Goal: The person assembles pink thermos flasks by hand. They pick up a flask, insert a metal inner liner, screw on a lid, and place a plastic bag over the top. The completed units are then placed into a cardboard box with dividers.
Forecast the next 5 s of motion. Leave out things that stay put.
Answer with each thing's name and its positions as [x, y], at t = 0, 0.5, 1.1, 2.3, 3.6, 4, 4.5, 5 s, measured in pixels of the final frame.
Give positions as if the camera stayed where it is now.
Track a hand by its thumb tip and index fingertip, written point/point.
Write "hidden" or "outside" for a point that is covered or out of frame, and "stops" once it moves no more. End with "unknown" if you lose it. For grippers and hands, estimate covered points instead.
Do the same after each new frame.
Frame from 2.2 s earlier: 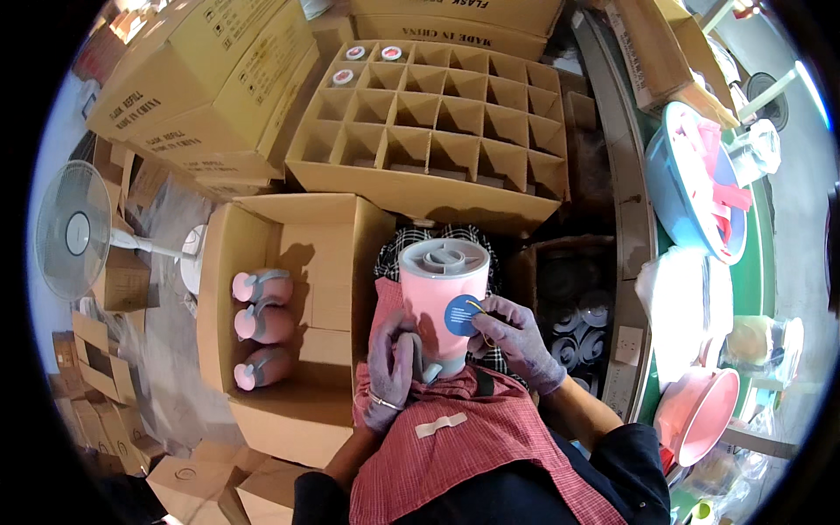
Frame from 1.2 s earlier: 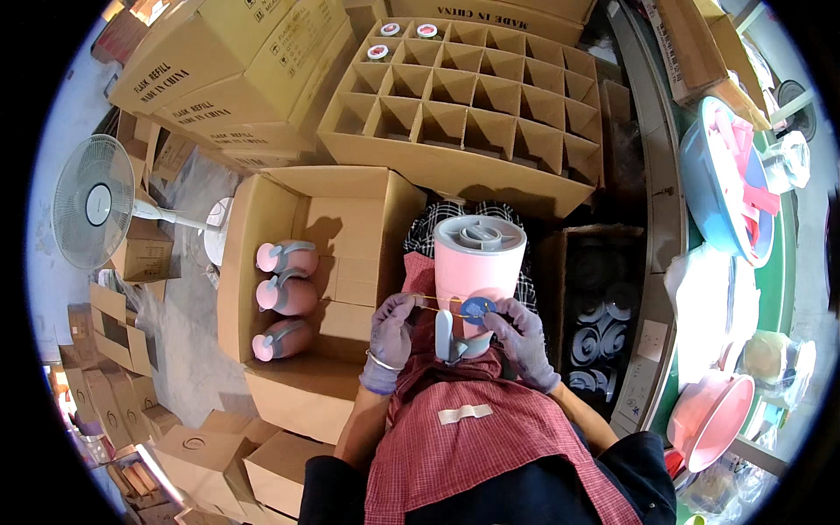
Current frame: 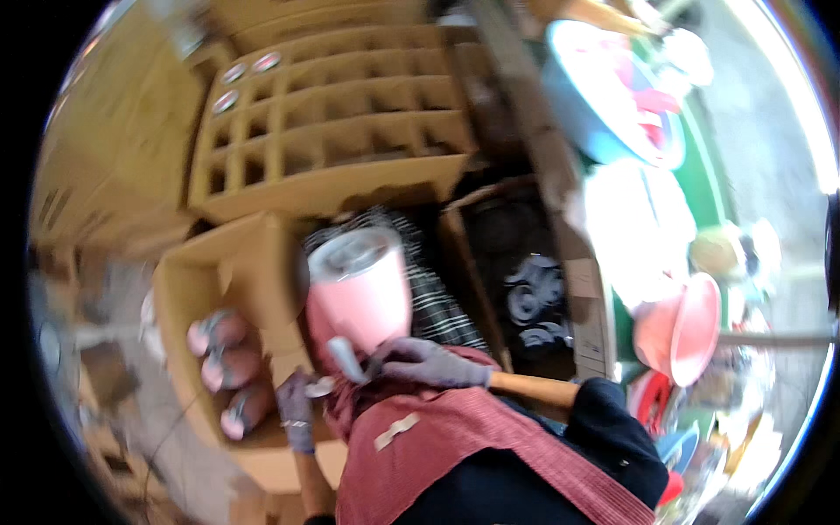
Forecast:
pink thermos flask with grey handle: [364, 297] [386, 297] [377, 294] [377, 298] [415, 225] [718, 171] hidden hidden
clear plastic bag: hidden [633, 225] [622, 222] [356, 198] [397, 239] [730, 164] hidden hidden
left hand: [301, 371]/[314, 382] [327, 235]/[344, 251] [309, 234]/[338, 255] [296, 217]/[299, 212] [341, 278]/[329, 242] [251, 278]/[248, 264] [270, 413]/[263, 414] [221, 332]/[204, 319]
right hand: [387, 370]/[377, 365] [617, 217]/[637, 201] [624, 202]/[634, 199] [382, 212]/[387, 199] [396, 300]/[371, 252] [741, 166]/[744, 163] unknown

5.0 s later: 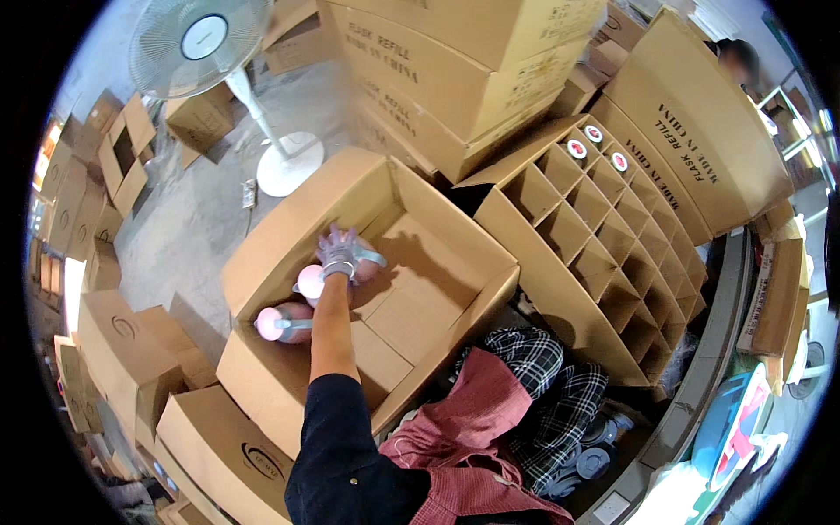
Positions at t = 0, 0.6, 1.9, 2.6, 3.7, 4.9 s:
pink thermos flask with grey handle: [357, 260] [552, 327] [552, 410] [552, 410] [545, 430] [558, 433]
silver inner flask liner: [576, 150] [576, 150] [637, 151] [615, 358] [565, 402] [576, 407]
left hand: [353, 258]/[352, 231] [449, 329]/[475, 338] [550, 209]/[540, 188] [607, 319]/[610, 306] [569, 372]/[568, 361] [599, 365]/[597, 341]

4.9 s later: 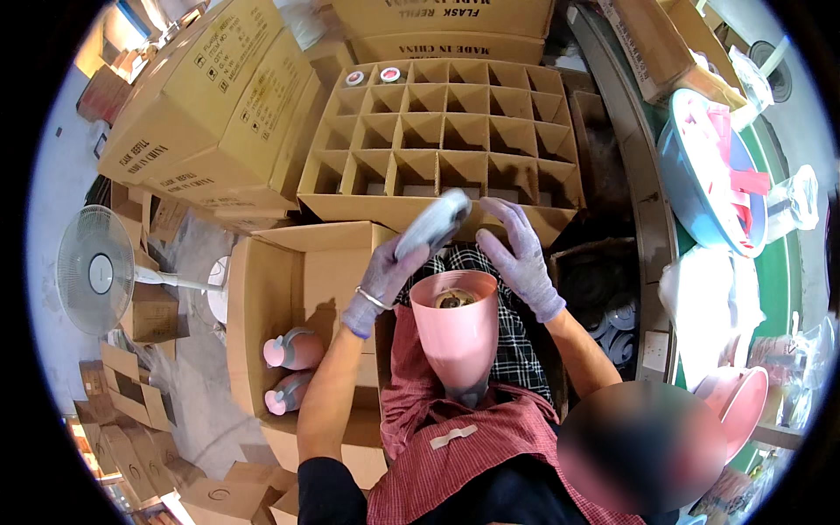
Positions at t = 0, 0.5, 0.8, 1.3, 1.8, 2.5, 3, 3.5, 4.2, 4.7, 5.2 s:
pink thermos flask with grey handle: [457, 335] [459, 344] [472, 342] [506, 373] [523, 352] [523, 355] [517, 373] [518, 340] [500, 331] [483, 367] [495, 344]
round grey screw-on base lid: [434, 224] [459, 292] [478, 305] [560, 359] [576, 350] [577, 340] [578, 363] [572, 334] [546, 315] [526, 340] [533, 353]
left hand: [429, 254]/[429, 233] [449, 315]/[463, 292] [441, 293]/[447, 273] [447, 353]/[450, 354] [473, 343]/[470, 332] [467, 336]/[468, 329] [462, 330]/[462, 344] [458, 332]/[454, 334] [431, 314]/[437, 320] [444, 339]/[450, 339] [456, 341]/[445, 336]
right hand: [485, 234]/[489, 207] [462, 270]/[456, 263] [491, 307]/[483, 284] [558, 358]/[564, 321] [590, 315]/[567, 300] [593, 320]/[577, 293] [602, 429]/[573, 331] [587, 312]/[569, 282] [590, 308]/[582, 278] [543, 356]/[550, 342] [540, 354]/[532, 361]

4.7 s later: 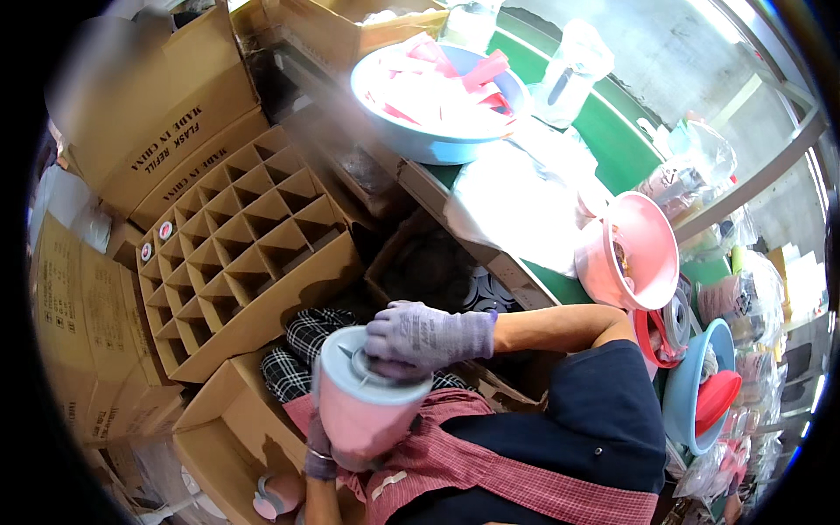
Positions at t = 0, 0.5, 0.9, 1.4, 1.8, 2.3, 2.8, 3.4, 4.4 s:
pink thermos flask with grey handle: [367, 407] [353, 385] [332, 389] [329, 387] [328, 389] stops
round grey screw-on base lid: [374, 364] [407, 363] [299, 349] [290, 353] [289, 355] [299, 358] stops
round blue hang tag with gold string: hidden hidden hidden hidden [647, 204] [323, 391] [342, 408] [366, 465] [362, 441]
clear plastic bag: hidden hidden hidden hidden hidden hidden hidden [495, 231] [527, 204]
left hand: [330, 406]/[336, 402] [306, 408]/[296, 410] [328, 425]/[330, 417] [308, 407]/[312, 401] [289, 411]/[293, 404] [311, 378]/[307, 361] [270, 437]/[286, 449] [339, 459]/[360, 445] [268, 435]/[275, 426]
right hand: [381, 369]/[381, 354] [400, 363]/[403, 372] [630, 231]/[634, 227] [597, 230]/[606, 233] [649, 205]/[646, 204] [328, 380]/[326, 371] [346, 402]/[344, 395] [398, 478]/[378, 483] [525, 169]/[534, 155]

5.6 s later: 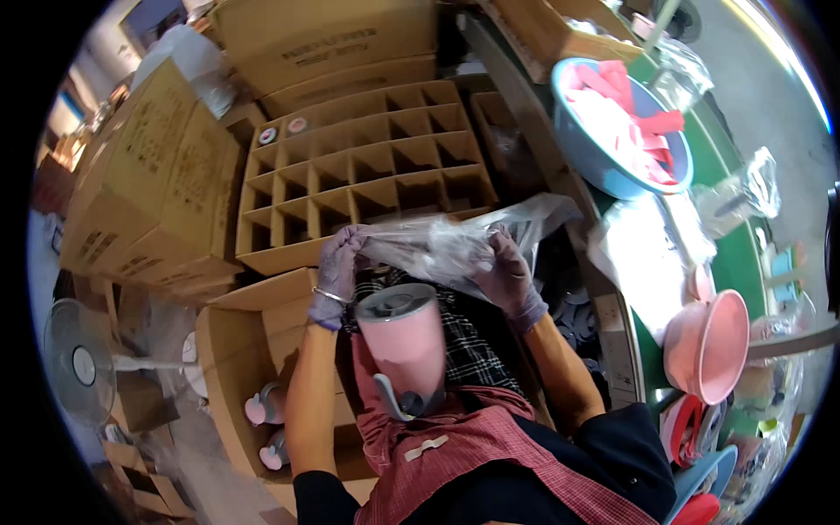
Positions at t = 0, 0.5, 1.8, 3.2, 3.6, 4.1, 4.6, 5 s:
pink thermos flask with grey handle: [404, 345] [404, 345] [477, 275] hidden hidden hidden hidden hidden
clear plastic bag: [453, 247] [397, 267] [474, 328] hidden hidden hidden hidden hidden
pink thermos flask with grey handle: [269, 406] [269, 406] [269, 406] [280, 407] [288, 408] [375, 305] [410, 326] [410, 326]
left hand: [362, 237]/[373, 232] [349, 339]/[354, 326] [428, 358]/[420, 319] [278, 403]/[263, 391] [284, 413]/[278, 411] [333, 331]/[338, 322] [305, 227]/[293, 214] [306, 229]/[294, 217]
right hand: [476, 248]/[478, 240] [447, 316]/[449, 311] [430, 372]/[394, 341] unknown

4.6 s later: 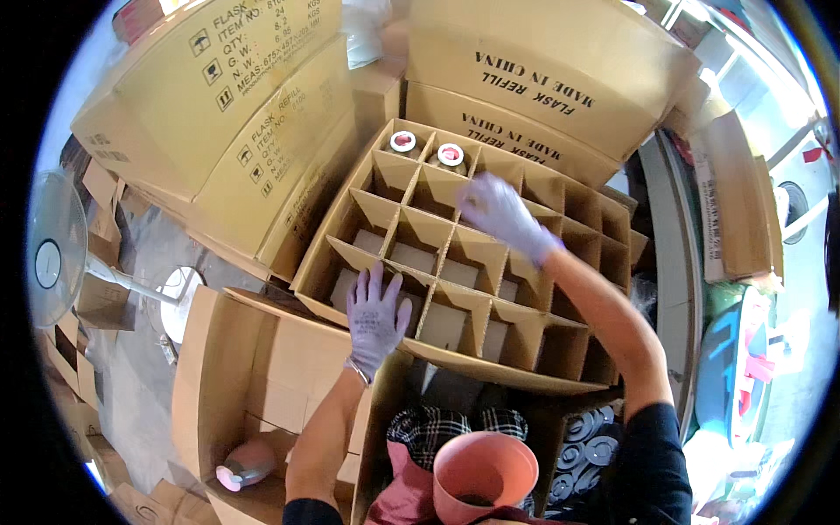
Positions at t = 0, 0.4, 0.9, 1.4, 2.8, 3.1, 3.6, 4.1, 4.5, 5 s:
pink thermos flask with grey handle: [484, 479] [484, 479] [484, 479] [484, 479] [484, 479] [484, 479] [484, 479] [484, 479] [484, 479] [464, 507]
silver inner flask liner: [449, 159] [446, 157] [503, 360] [484, 456] hidden [477, 484] [477, 484] [477, 484] hidden hidden
round grey screw-on base lid: hidden hidden hidden hidden [585, 457] [590, 460] [534, 461] [490, 459] [482, 481] [482, 483]
left hand: [404, 303]/[394, 277] [403, 306]/[395, 281] [435, 334]/[485, 323] [488, 473]/[490, 422] [589, 487]/[588, 439] [572, 491]/[580, 446] [479, 476]/[527, 446] [458, 484]/[470, 459] [452, 503]/[464, 473] [458, 504]/[469, 481]
right hand: [458, 217]/[456, 203] [443, 160]/[448, 142] [524, 402]/[550, 348] [557, 452]/[548, 438] [588, 456]/[586, 445] [594, 457]/[609, 459] [526, 497]/[539, 482] [524, 454]/[524, 451] [533, 439]/[512, 424] [481, 476]/[467, 462]

